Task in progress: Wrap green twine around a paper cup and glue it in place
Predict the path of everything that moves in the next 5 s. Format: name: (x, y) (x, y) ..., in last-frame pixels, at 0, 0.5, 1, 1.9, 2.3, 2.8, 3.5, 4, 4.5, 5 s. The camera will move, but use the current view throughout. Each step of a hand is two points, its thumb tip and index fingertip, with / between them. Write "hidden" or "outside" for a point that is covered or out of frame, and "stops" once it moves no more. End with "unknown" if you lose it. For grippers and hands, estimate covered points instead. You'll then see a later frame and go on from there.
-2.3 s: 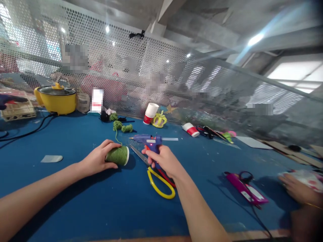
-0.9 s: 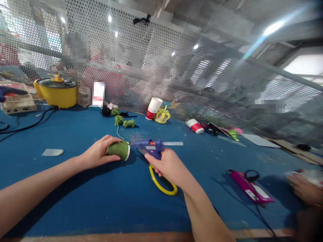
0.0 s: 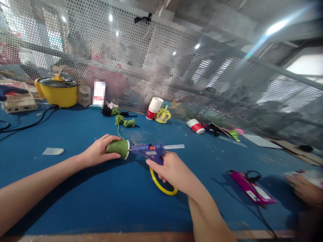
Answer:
paper cup wrapped in green twine: (119, 149) (118, 148) (118, 148) (122, 151) (121, 149) (123, 149) (124, 155) (124, 151) (124, 151) (123, 155)
blue hot glue gun: (151, 151) (151, 152) (152, 150) (153, 145) (164, 131) (155, 135) (160, 139) stops
green twine strand: (119, 131) (119, 131) (119, 131) (119, 131) (119, 131) (119, 131) (119, 131) (121, 134) (121, 133) (126, 139)
left hand: (120, 154)/(121, 140) (120, 153)/(121, 140) (120, 151)/(120, 139) (120, 158)/(125, 143) (120, 156)/(124, 141) (119, 157)/(125, 143) (118, 159)/(128, 153) (120, 159)/(126, 138) (122, 159)/(124, 138) (123, 162)/(122, 146)
right hand: (147, 160)/(151, 165) (148, 159)/(151, 165) (148, 158)/(153, 166) (149, 153)/(153, 160) (156, 136)/(158, 140) (151, 133)/(154, 143) (120, 144)/(125, 146) (133, 134)/(137, 136) (132, 141)/(134, 143) (136, 137)/(136, 133)

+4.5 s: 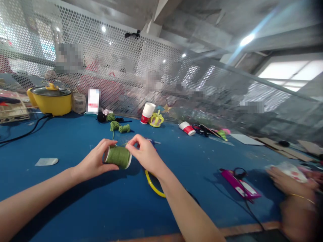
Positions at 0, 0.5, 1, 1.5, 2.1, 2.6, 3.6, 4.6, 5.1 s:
green twine strand: (116, 139) (121, 144) (121, 145) (120, 146) (119, 144) (119, 144) (118, 143) (118, 138) (117, 139)
left hand: (118, 164)/(119, 144) (119, 168)/(118, 151) (119, 169)/(117, 154) (119, 172)/(118, 153) (118, 172)/(119, 153) (118, 172)/(119, 152) (117, 173)/(119, 153) (117, 164)/(116, 147) (118, 169)/(126, 144)
right hand: (127, 146)/(128, 148) (130, 142)/(130, 138) (131, 142)/(132, 139) (128, 145)/(129, 143) (128, 147)/(129, 145) (128, 147)/(128, 145) (127, 149)/(128, 146) (128, 148)/(127, 155) (123, 158)/(123, 158)

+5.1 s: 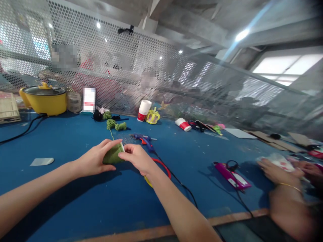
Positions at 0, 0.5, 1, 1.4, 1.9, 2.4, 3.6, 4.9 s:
blue hot glue gun: (145, 140) (145, 141) (147, 134) (144, 143) (143, 145) (144, 146) (144, 148) (145, 151)
left hand: (114, 166)/(121, 141) (112, 167)/(120, 152) (111, 167)/(122, 150) (108, 162)/(119, 149) stops
right hand: (119, 155)/(119, 155) (147, 139)/(148, 142) (148, 142)/(147, 139) (140, 153)/(142, 155) (138, 154)/(142, 158) (139, 154)/(142, 159) (140, 156)/(141, 159) (141, 161)/(143, 163)

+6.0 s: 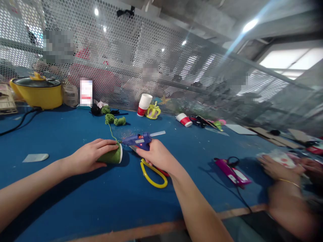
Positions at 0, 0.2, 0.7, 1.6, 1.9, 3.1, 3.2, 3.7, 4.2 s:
paper cup wrapped in green twine: (111, 155) (111, 155) (110, 155) (109, 152) (110, 153) (114, 159) (115, 160) (112, 158) (113, 163)
blue hot glue gun: (140, 141) (140, 141) (143, 144) (145, 147) (144, 143) (144, 136) stops
green twine strand: (111, 132) (111, 132) (111, 132) (111, 132) (111, 132) (113, 134) (114, 134) (125, 127) (121, 130)
left hand: (106, 161)/(118, 148) (106, 161)/(118, 148) (106, 161)/(118, 148) (106, 160)/(117, 145) (106, 161)/(117, 146) (109, 165)/(123, 155) (109, 166)/(124, 157) (110, 167)/(118, 147) (110, 172)/(119, 151)
right hand: (137, 149)/(137, 151) (137, 149)/(138, 153) (139, 153)/(141, 155) (142, 158)/(145, 160) (140, 153)/(141, 154) (122, 134)/(120, 149) (119, 136)/(116, 149) (127, 133)/(129, 137) (123, 134)/(126, 139)

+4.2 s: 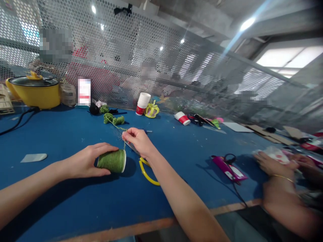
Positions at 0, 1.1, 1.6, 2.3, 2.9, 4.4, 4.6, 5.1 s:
paper cup wrapped in green twine: (112, 161) (113, 156) (113, 153) (110, 154) (111, 158) (108, 150) (106, 148) (105, 148)
blue hot glue gun: (143, 132) (143, 132) (143, 132) (143, 132) (143, 132) (146, 126) (141, 131) (136, 136)
green twine strand: (119, 129) (117, 130) (118, 130) (116, 130) (114, 131) (106, 128) stops
left hand: (109, 170)/(118, 150) (109, 164)/(120, 148) (111, 165)/(116, 139) (112, 160)/(114, 141) (112, 164)/(117, 139) (107, 156)/(114, 142) (106, 154)/(112, 140) (105, 154)/(112, 141)
right hand: (122, 133)/(124, 137) (120, 137)/(125, 143) (120, 138)/(125, 141) (118, 140)/(123, 143) (115, 145)/(119, 146) (141, 135)/(143, 136) (136, 142)/(136, 145) (132, 146)/(137, 151)

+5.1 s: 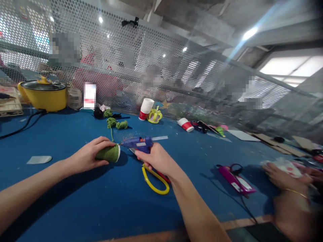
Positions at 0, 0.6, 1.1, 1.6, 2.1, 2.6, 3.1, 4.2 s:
paper cup wrapped in green twine: (108, 153) (108, 152) (108, 153) (109, 153) (107, 150) (109, 153) (109, 152) (113, 159)
left hand: (108, 159)/(116, 146) (108, 159)/(114, 145) (108, 159)/(115, 145) (109, 159)/(115, 145) (109, 157)/(112, 142) (108, 160)/(116, 147) (108, 159)/(115, 145) (109, 166)/(119, 151)
right hand: (135, 152)/(140, 158) (137, 157)/(142, 164) (137, 155)/(141, 161) (135, 153)/(138, 157) (136, 157)/(140, 162) (135, 153)/(139, 157) (138, 148)/(143, 152) (111, 141)/(113, 146)

